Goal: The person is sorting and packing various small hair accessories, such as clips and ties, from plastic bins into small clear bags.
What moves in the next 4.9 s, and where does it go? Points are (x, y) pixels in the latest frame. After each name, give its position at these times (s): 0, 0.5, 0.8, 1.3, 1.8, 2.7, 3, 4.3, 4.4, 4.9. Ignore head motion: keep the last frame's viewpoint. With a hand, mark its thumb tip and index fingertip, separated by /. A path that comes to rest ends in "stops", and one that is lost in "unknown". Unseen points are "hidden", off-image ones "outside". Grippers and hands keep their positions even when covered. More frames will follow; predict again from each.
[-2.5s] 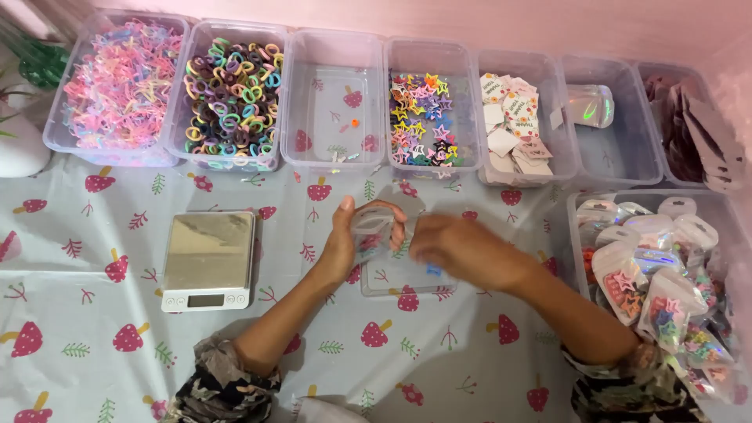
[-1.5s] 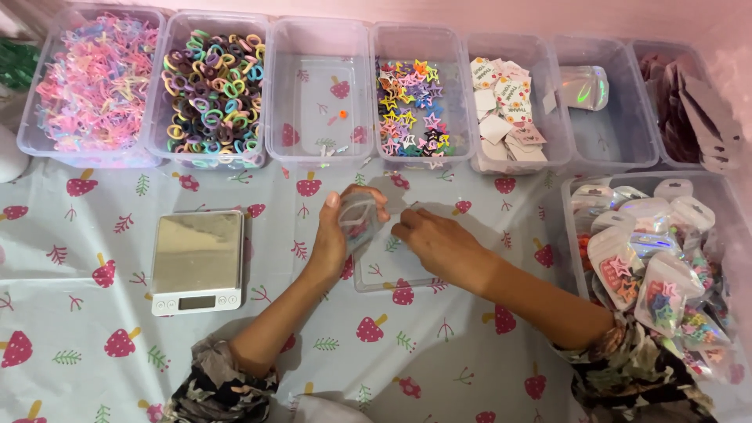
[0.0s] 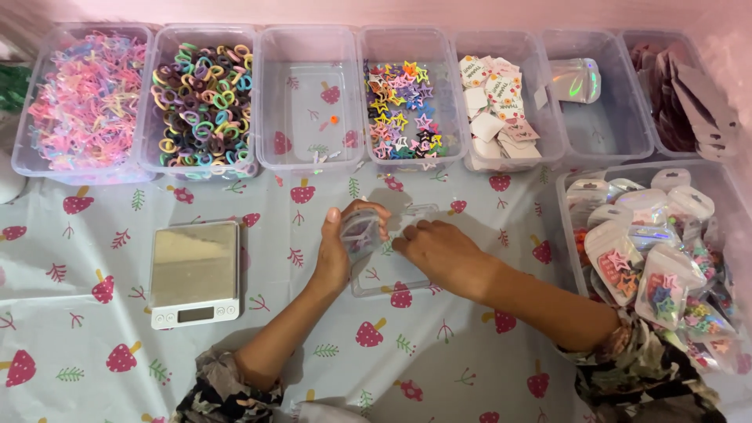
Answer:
small clear holographic zip bag: (361, 235) (372, 243) (366, 242) (363, 243) (425, 202) (385, 225) (389, 233) (394, 203) (402, 203) (400, 214)
blue star hair clip: hidden (368, 233) (366, 236) (374, 234) (441, 189) (384, 231) (387, 238) hidden hidden (399, 231)
small printed thank-you card: hidden hidden hidden hidden (469, 82) (385, 183) (380, 208) hidden hidden hidden
left hand: (333, 206)/(388, 216) (354, 212)/(399, 224) (343, 213)/(394, 227) (351, 210)/(396, 232) (426, 155)/(467, 180) (348, 176)/(410, 191) (347, 183)/(412, 194) (404, 214)/(401, 203) (398, 205)/(401, 212) (400, 200)/(399, 195)
right hand: (427, 257)/(411, 254) (384, 226)/(372, 233) (421, 184)/(409, 179) (489, 88)/(479, 82) (483, 109)/(465, 101) (403, 179)/(383, 178) (396, 201)/(378, 194) (407, 201)/(391, 197) (407, 201)/(400, 170) (407, 199)/(399, 174)

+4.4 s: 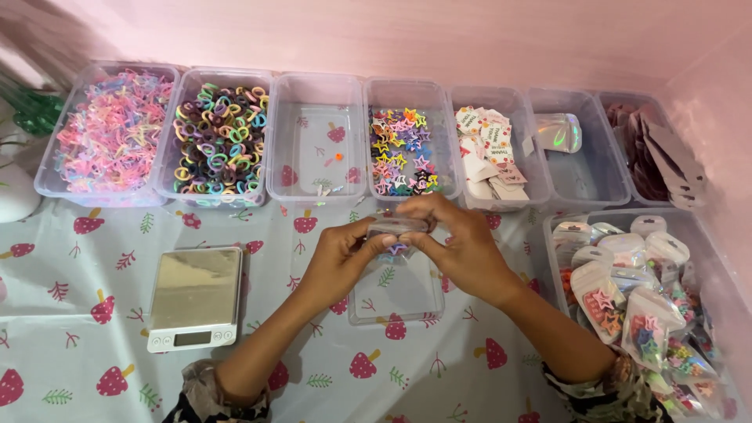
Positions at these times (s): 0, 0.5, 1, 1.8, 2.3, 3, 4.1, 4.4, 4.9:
small clear holographic zip bag: (397, 237) (394, 248) (392, 253) (636, 270) (616, 306) stops
small clear holographic zip bag: (558, 133) (558, 133) (558, 133) (558, 133) (558, 133) (538, 131) (417, 195) (370, 198) (378, 226)
left hand: (393, 239)/(396, 246) (395, 235)/(394, 230) (395, 242)/(393, 239) (381, 241)/(378, 214) (379, 239)/(377, 216) (373, 244)/(372, 226) (423, 213)/(410, 141) (368, 218)/(352, 178) (380, 223)/(381, 198)
right hand: (402, 236)/(396, 208) (402, 234)/(395, 211) (397, 242)/(390, 219) (678, 239)/(663, 214) (620, 166)/(601, 163) (567, 143)/(550, 136) (423, 200)/(420, 195) (407, 194)/(401, 189) (388, 207)/(383, 201)

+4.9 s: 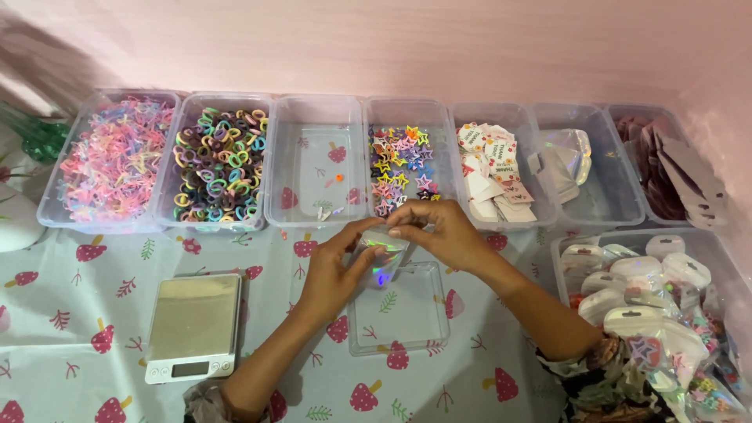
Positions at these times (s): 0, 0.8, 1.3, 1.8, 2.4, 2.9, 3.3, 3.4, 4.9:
small clear holographic zip bag: (381, 253) (381, 239) (383, 243) (385, 251) (387, 258) (384, 258) (377, 261) (383, 260) (364, 257)
left hand: (383, 249)/(384, 223) (378, 249)/(379, 244) (380, 248)/(385, 241) (370, 247)/(380, 245) (376, 250)/(379, 248) (379, 258)/(385, 251) (376, 252)/(376, 245) (385, 253)/(372, 239) (390, 281)/(381, 253)
right hand: (391, 232)/(386, 226) (394, 236)/(393, 217) (394, 235)/(399, 214) (389, 236)/(392, 220) (388, 236)/(390, 225) (388, 235)/(387, 241) (389, 240)/(382, 252) (391, 238)/(383, 251) (369, 270)/(367, 270)

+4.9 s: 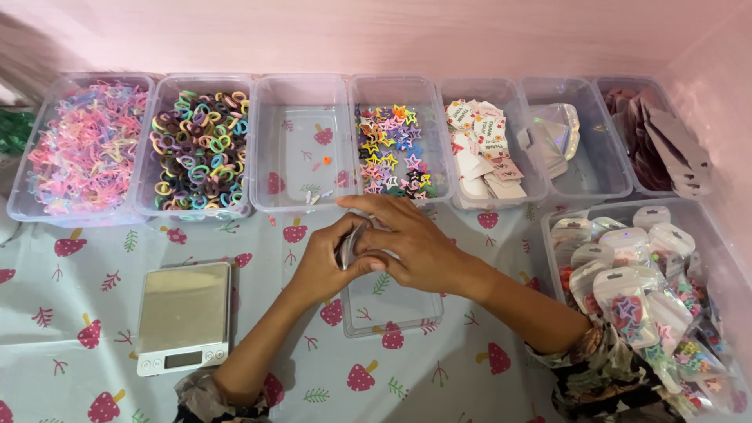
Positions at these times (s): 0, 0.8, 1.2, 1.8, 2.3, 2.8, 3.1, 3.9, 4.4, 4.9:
small clear holographic zip bag: (356, 242) (323, 231) (323, 232) (324, 233) (326, 234) (326, 234) (325, 235) (324, 232) (358, 275) (357, 290)
lavender star hair clip: hidden hidden hidden hidden (399, 270) (387, 275) (380, 280) (378, 281) (376, 269) hidden
yellow-green star hair clip: hidden hidden hidden (407, 191) (372, 290) (352, 315) stops
orange star hair clip: hidden hidden hidden (393, 187) (359, 319) stops
white and purple star clips: hidden hidden hidden (406, 200) (394, 272) (394, 262) (405, 207) (371, 134) stops
left hand: (384, 265)/(372, 238) (348, 232)/(344, 225) (346, 231)/(345, 224) (346, 231)/(345, 222) (349, 233)/(347, 224) (349, 233)/(348, 225) (348, 234)/(348, 225) (354, 242)/(349, 219) (387, 305)/(386, 272) (343, 315)/(387, 265)
right hand: (361, 254)/(359, 255) (388, 160)/(374, 124) (402, 163)/(390, 164) (408, 203)/(400, 189) (389, 288)/(376, 269) (384, 274)/(374, 262) (399, 214)/(391, 200) (390, 285)/(383, 279) (380, 260)/(372, 259) (369, 272)/(358, 272)

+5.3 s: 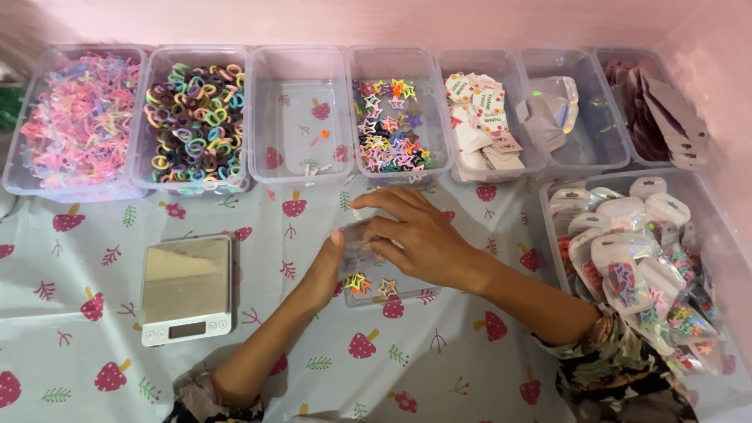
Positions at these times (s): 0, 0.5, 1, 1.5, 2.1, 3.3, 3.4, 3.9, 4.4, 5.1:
small clear holographic zip bag: (356, 249) (353, 237) (324, 238) (339, 235) (355, 248) (336, 242) (336, 241) (333, 242) (341, 243) (340, 243)
yellow-green star hair clip: (355, 282) (355, 282) (355, 282) (373, 239) (364, 241) (333, 251) (333, 250) (332, 251) (339, 255) (340, 254)
orange star hair clip: (362, 287) (362, 287) (369, 264) (376, 240) (368, 242) hidden hidden hidden (393, 273) (386, 260)
left hand: (341, 227)/(388, 235) (349, 237)/(374, 238) (272, 213)/(355, 219) (312, 218)/(366, 218) (348, 226)/(386, 220) (298, 225)/(363, 223) (299, 224)/(363, 221) (296, 225)/(359, 223) (307, 228)/(369, 227) (306, 228)/(367, 228)
right hand: (366, 243)/(370, 241) (364, 250)/(359, 250) (359, 295)/(352, 275) (391, 238)/(383, 241) (372, 237)/(353, 233) (388, 249)/(378, 248) (390, 249)/(380, 248) (396, 250)/(376, 249) (404, 242)/(394, 246) (389, 283)/(386, 286)

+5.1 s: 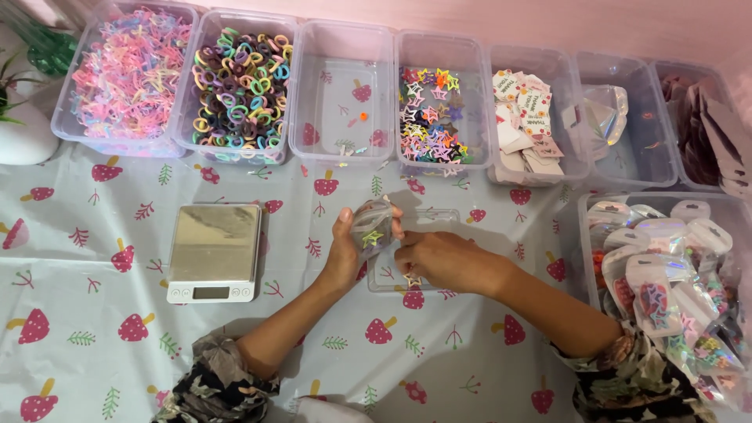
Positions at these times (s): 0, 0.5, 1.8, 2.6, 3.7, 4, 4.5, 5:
small clear holographic zip bag: (372, 227) (374, 229) (370, 229) (397, 227) (375, 205) (383, 211) (392, 229) (398, 227)
yellow-green star hair clip: (372, 237) (374, 238) (372, 238) (398, 236) (373, 215) (380, 219) (392, 234) (398, 232)
orange star hair clip: (414, 250) (410, 239) (367, 235) (394, 231) (372, 210) (378, 217) (391, 230) hidden
tan star hair clip: (412, 278) (412, 278) (413, 263) (427, 211) hidden hidden hidden hidden
left hand: (342, 207)/(400, 215) (345, 209)/(401, 216) (343, 207)/(404, 215) (382, 194)/(419, 205) (343, 181)/(402, 183) (365, 184)/(413, 189) (379, 200)/(427, 218) (388, 200)/(431, 216)
right hand: (414, 273)/(411, 276) (435, 246)/(425, 247) (423, 269)/(407, 255) (436, 208)/(419, 201) (426, 256)/(407, 249) (432, 214)/(416, 212) (415, 213)/(399, 212) (411, 222)/(407, 221)

